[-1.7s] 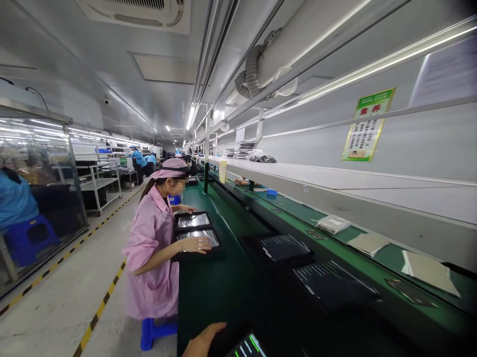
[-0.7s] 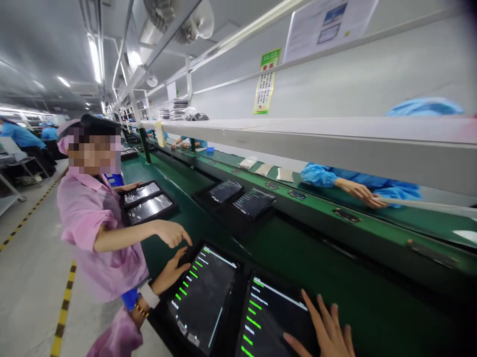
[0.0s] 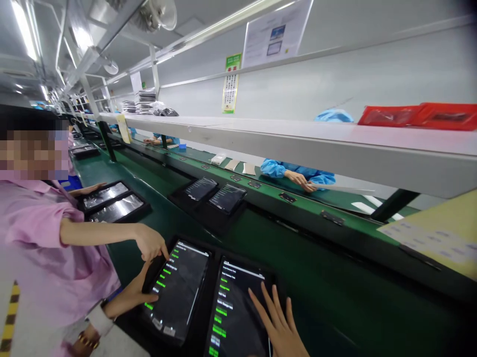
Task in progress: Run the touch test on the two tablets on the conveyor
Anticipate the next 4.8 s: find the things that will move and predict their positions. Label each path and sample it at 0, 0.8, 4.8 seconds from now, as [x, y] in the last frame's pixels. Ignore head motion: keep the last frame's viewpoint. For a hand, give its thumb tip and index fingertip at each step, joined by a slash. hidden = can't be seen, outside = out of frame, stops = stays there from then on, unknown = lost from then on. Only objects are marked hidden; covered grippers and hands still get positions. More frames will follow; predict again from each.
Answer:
left hand: [159, 294]/[153, 255] [153, 307]/[152, 262] [172, 277]/[169, 257]
right hand: [245, 353]/[249, 291] [244, 341]/[234, 323] [260, 345]/[264, 308]

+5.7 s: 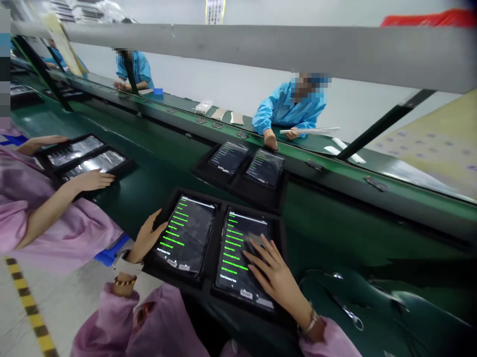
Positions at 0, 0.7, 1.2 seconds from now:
left hand: [166, 221]/[161, 210] [173, 231]/[168, 218] [177, 241]/[180, 226]
right hand: [252, 266]/[244, 252] [269, 259]/[261, 249] [244, 253]/[237, 243]

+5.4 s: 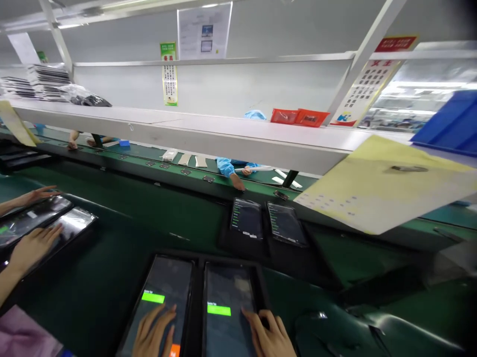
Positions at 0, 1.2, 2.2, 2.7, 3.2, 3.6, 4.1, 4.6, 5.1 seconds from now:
left hand: [169, 327]/[173, 311] [176, 326]/[179, 306] [180, 326]/[182, 308] [183, 330]/[186, 301] [125, 341]/[119, 329] [124, 339]/[120, 324] [124, 340]/[121, 327] [118, 347]/[122, 326] [124, 344]/[125, 330]

